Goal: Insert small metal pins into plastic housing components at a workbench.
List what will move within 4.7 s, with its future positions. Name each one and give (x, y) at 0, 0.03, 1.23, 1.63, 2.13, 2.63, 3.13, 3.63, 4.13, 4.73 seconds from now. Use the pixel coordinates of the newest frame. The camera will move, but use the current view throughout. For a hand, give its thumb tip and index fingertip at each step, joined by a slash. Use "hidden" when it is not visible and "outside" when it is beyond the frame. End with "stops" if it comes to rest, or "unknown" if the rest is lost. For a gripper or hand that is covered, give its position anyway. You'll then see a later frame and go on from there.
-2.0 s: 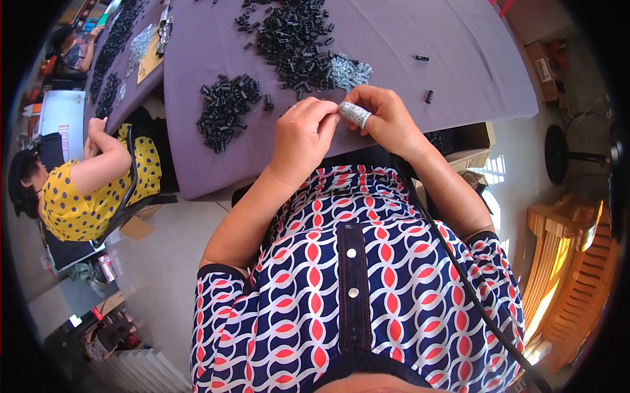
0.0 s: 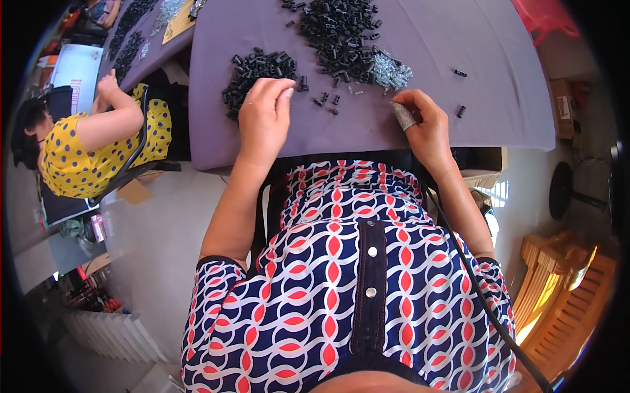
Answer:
small black plastic housing: hidden hidden hidden hidden hidden hidden (354, 103) (372, 116) (367, 127) (359, 158)
left hand: (289, 92)/(292, 85) (282, 90)/(285, 83) (308, 99)/(307, 88) (322, 68)/(323, 62) (302, 75)/(305, 68) (326, 82)/(327, 74) (348, 103)/(359, 95) (358, 113)/(364, 106) (359, 129)/(362, 121) (356, 164)/(359, 154)
right hand: (402, 114)/(398, 100) (402, 114)/(398, 100) (403, 116)/(400, 102) (405, 119)/(400, 103) (405, 114)/(401, 100) (403, 118)/(400, 102) (400, 118)/(396, 104) (382, 121)/(383, 114) (377, 132)/(379, 127) (366, 162)/(370, 155)

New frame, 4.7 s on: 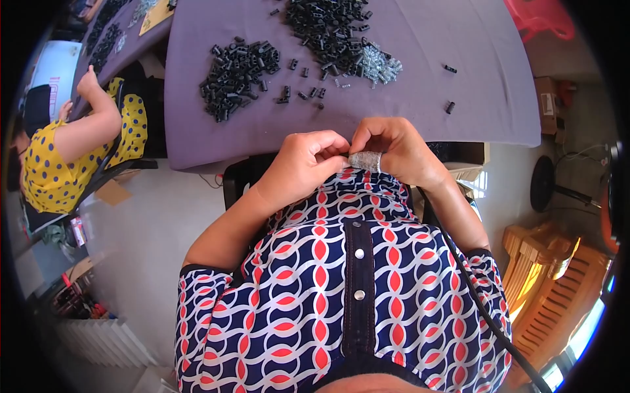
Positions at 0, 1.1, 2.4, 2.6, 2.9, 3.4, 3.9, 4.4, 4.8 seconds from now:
small black plastic housing: (345, 155) (301, 121) (331, 126) (332, 128) (339, 130) (353, 122) (371, 121) (379, 138) (416, 105)
left hand: (343, 161)/(345, 150) (309, 127)/(309, 118) (330, 135)/(331, 122) (330, 136)/(331, 124) (334, 138)/(336, 126) (340, 128)/(343, 124) (359, 127)/(364, 120) (361, 133)/(373, 135) (318, 108)/(320, 93)
right hand: (353, 159)/(357, 152) (334, 93)/(328, 87) (347, 132)/(344, 121) (348, 133)/(346, 123) (356, 136)/(352, 123) (371, 140)/(351, 103) (369, 136)/(358, 108) (358, 150)/(354, 122) (402, 107)/(407, 79)

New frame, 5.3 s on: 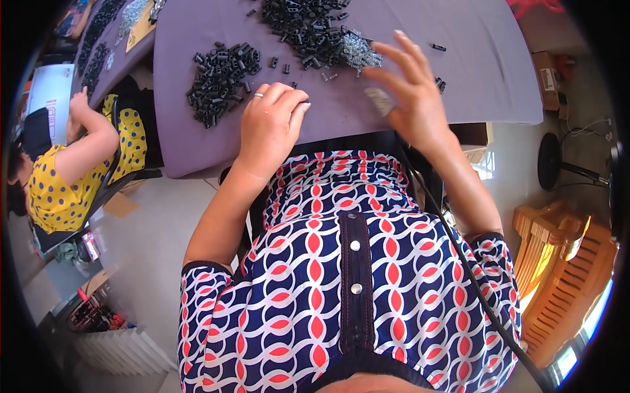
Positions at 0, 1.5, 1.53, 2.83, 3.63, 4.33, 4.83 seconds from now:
small black plastic housing: hidden hidden hidden (315, 101) (319, 96) (335, 135) (316, 122)
left hand: (305, 105)/(303, 99) (328, 121)/(330, 114) (328, 122)/(330, 114) (311, 104)/(312, 96) (312, 91)/(314, 88) (326, 129)/(329, 131) (307, 125)/(316, 122)
right hand: (388, 95)/(371, 71) (345, 125)/(345, 116) (346, 124)/(345, 115) (354, 83)/(348, 73) (339, 107)/(341, 99) (339, 140)/(337, 132) (377, 90)/(368, 75)

